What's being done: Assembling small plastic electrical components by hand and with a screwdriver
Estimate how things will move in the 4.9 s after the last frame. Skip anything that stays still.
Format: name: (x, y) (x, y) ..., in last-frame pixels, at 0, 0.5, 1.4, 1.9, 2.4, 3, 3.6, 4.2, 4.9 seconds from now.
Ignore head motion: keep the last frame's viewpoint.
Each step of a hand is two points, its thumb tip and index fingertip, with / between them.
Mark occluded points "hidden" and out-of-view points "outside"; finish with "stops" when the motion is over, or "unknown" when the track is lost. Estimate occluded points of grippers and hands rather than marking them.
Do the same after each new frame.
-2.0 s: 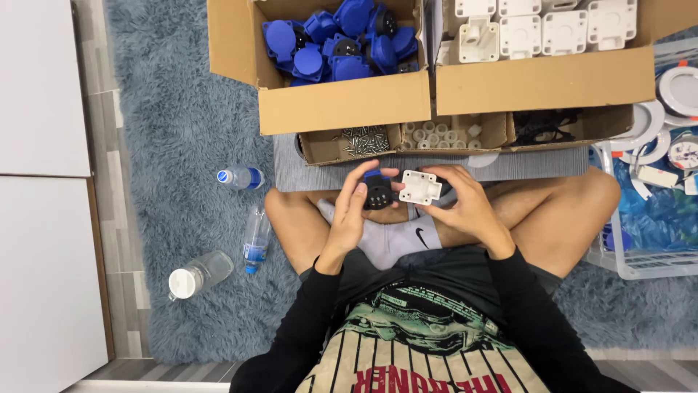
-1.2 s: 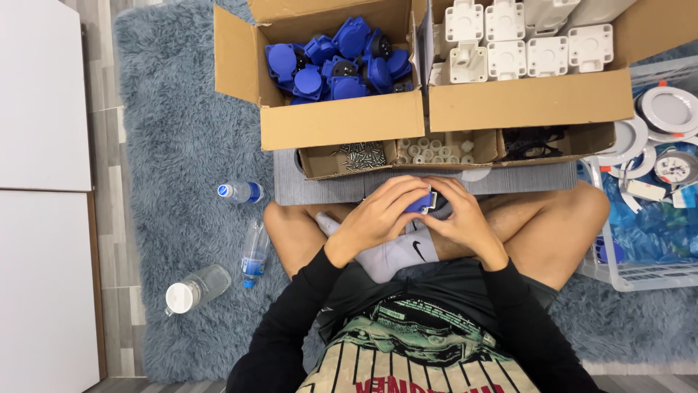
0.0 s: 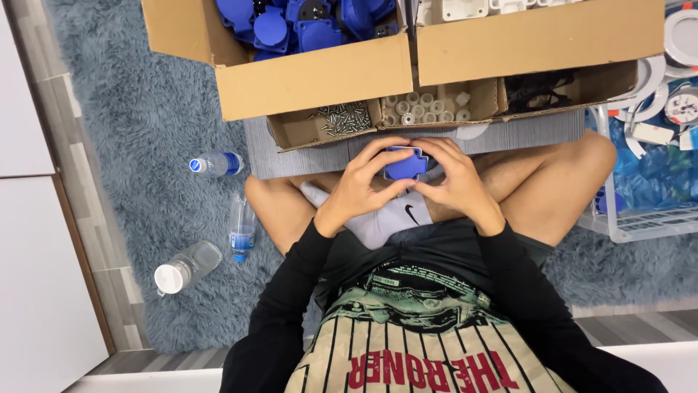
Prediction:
blue socket cover with black insert: (406, 164) (405, 164) (400, 170) (400, 169) (399, 170) (391, 180) (393, 184) (416, 191) (390, 167)
white plastic socket housing: (406, 167) (405, 167) (401, 171) (401, 170) (400, 171) (394, 180) (396, 183) (416, 174) (392, 168)
small white threaded plug: hidden hidden hidden (450, 124) (459, 165) (423, 169) (424, 173) hidden hidden
left hand: (414, 185)/(413, 152) (413, 182)/(416, 156) (411, 185)/(411, 153) (411, 182)/(410, 150) (410, 183)/(408, 150) (406, 194)/(399, 159) (407, 198)/(401, 166) (410, 196)/(428, 189) (405, 178)/(398, 148)
right hand: (408, 181)/(413, 144) (412, 181)/(412, 143) (401, 117)/(419, 116) (450, 164)/(451, 127) (448, 172)/(456, 156) (428, 176)/(426, 161) (425, 178)/(424, 166) (439, 163)/(429, 176) (394, 189)/(400, 180)

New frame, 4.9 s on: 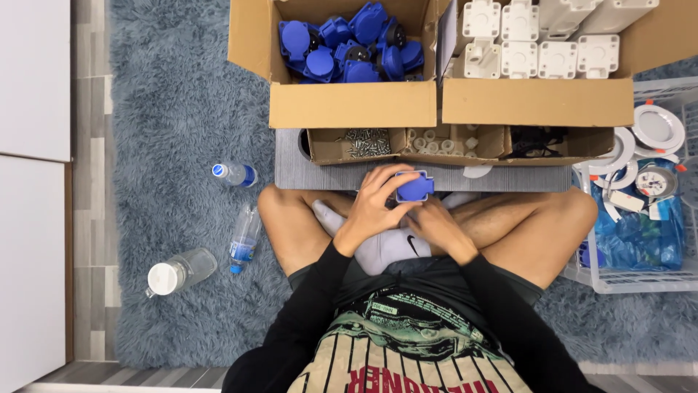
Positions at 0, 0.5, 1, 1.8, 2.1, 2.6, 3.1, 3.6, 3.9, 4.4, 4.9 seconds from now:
blue socket cover with black insert: (413, 188) (415, 181) (415, 174) stops
orange-handled screwdriver: hidden hidden (416, 203) (477, 179) (436, 152) (442, 150) (501, 175) (510, 181) (511, 181) (524, 177) (508, 129)
small metal screw: hidden hidden hidden hidden hidden hidden hidden (389, 161) (390, 162) (407, 176) (432, 164)
left hand: (422, 202)/(420, 174) (419, 197)/(416, 173) (406, 216)/(410, 205) (382, 214)/(379, 205) (382, 214)/(378, 207) (385, 215)/(383, 206) (363, 178)/(357, 164) (385, 164)/(388, 155) (385, 164)/(389, 156) (404, 179)/(408, 169) (432, 192)/(422, 176)
right hand: (402, 219)/(408, 212) (393, 207)/(398, 202) (414, 210)/(416, 200) (511, 194)/(543, 194) (444, 164)/(459, 158) (459, 164)/(482, 152) (552, 186)/(590, 172) (566, 194)/(601, 178) (566, 193)/(602, 174) (561, 184)/(627, 145) (526, 123)/(568, 79)

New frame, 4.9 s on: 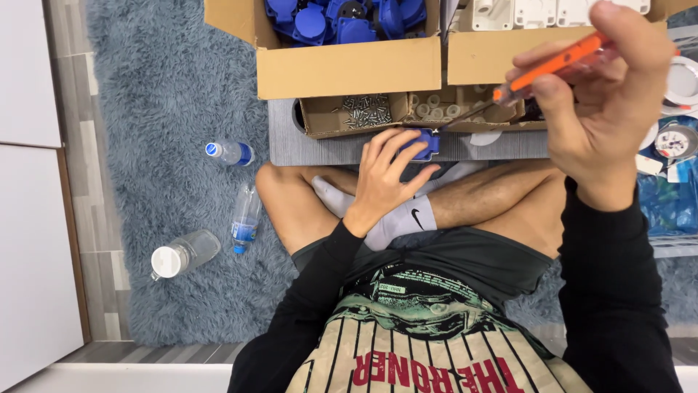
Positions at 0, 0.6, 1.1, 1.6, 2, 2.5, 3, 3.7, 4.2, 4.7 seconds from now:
orange-handled screwdriver: (521, 85) (476, 88) (472, 87) (467, 90) (473, 90) (468, 98) (468, 97) (465, 100) (460, 108) (465, 103)
right hand: (543, 76)/(597, 17) (487, 95)/(506, 24) (438, 75)/(481, 21) (480, 96)/(458, 37) (431, 91)/(479, 33) (472, 114)/(459, 51) (421, 102)/(468, 43) (446, 109)/(455, 57) (459, 120)/(443, 70) (439, 111)/(463, 63)

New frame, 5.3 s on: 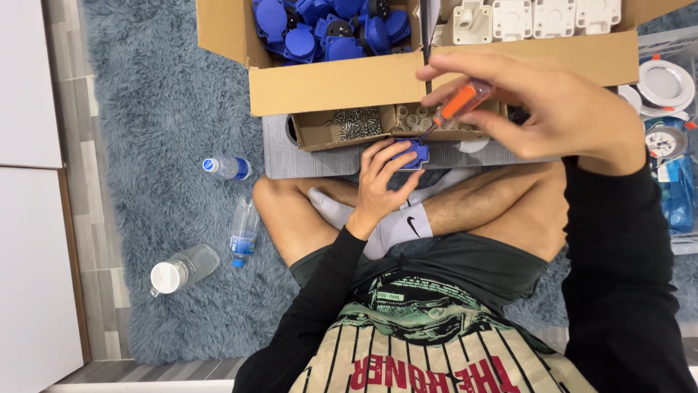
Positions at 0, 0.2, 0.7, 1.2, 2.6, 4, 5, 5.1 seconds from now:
orange-handled screwdriver: (449, 112) (445, 106) (448, 107) (441, 109) (439, 114) (416, 111) (480, 112) (486, 115)
left hand: (419, 167)/(414, 155) (419, 167)/(413, 156) (417, 169)/(412, 156) (419, 168)/(413, 156) (419, 169)/(412, 156) (404, 175)/(414, 151) (378, 161)/(358, 145) (365, 155)/(351, 143)
right hand: (470, 113)/(435, 59) (434, 111)/(426, 56) (405, 122)/(442, 57) (434, 125)/(425, 75) (418, 123)/(444, 84) (417, 115)/(443, 95) (523, 111)/(558, 94) (533, 111)/(568, 94)

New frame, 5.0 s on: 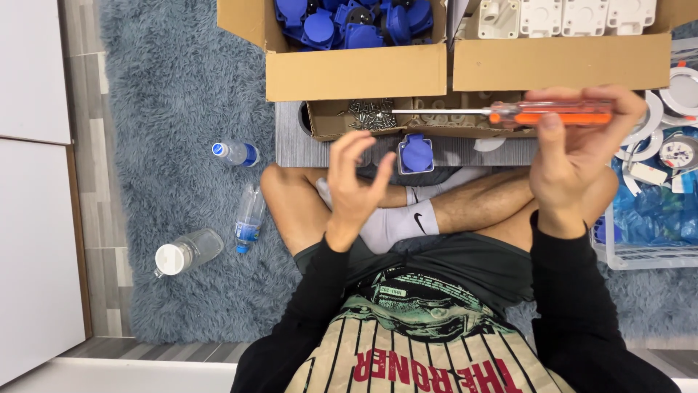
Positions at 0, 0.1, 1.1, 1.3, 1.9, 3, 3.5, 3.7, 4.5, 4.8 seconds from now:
orange-handled screwdriver: (504, 112) (510, 116) (520, 146) (528, 145) (528, 110) (470, 104) (469, 105) (470, 111) (469, 112) (466, 116)
small metal screw: (387, 112) (386, 116) (385, 150) (396, 157) (440, 145) (433, 145) stops
left hand: (393, 156)/(374, 139) (381, 150)/(367, 136) (383, 153)/(386, 146) (393, 161)/(396, 152) (429, 174)/(415, 149) (431, 176)/(410, 145) stops
right hand: (549, 114)/(588, 99) (561, 114)/(599, 99) (573, 153)/(623, 124) (579, 145)/(632, 108) (555, 100)/(620, 43) (450, 112)/(486, 49) (455, 113)/(463, 57) (486, 120)/(467, 63) (431, 130)/(464, 61) (483, 119)/(456, 70)

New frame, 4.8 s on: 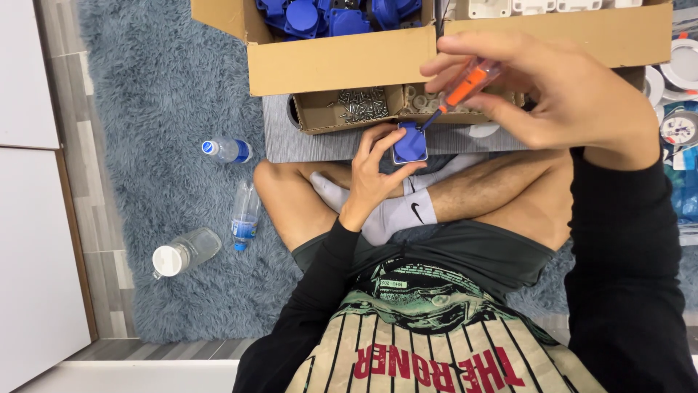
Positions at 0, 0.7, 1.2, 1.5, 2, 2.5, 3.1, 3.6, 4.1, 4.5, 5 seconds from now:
right hand: (474, 97)/(443, 44) (426, 99)/(431, 39) (433, 106)/(442, 42) (415, 95)/(455, 39) (452, 107)/(438, 50) (409, 113)/(452, 45) (436, 120)/(451, 56) (455, 115)/(445, 64) (434, 123)/(443, 59) (440, 115)/(453, 56) (422, 104)/(449, 51)

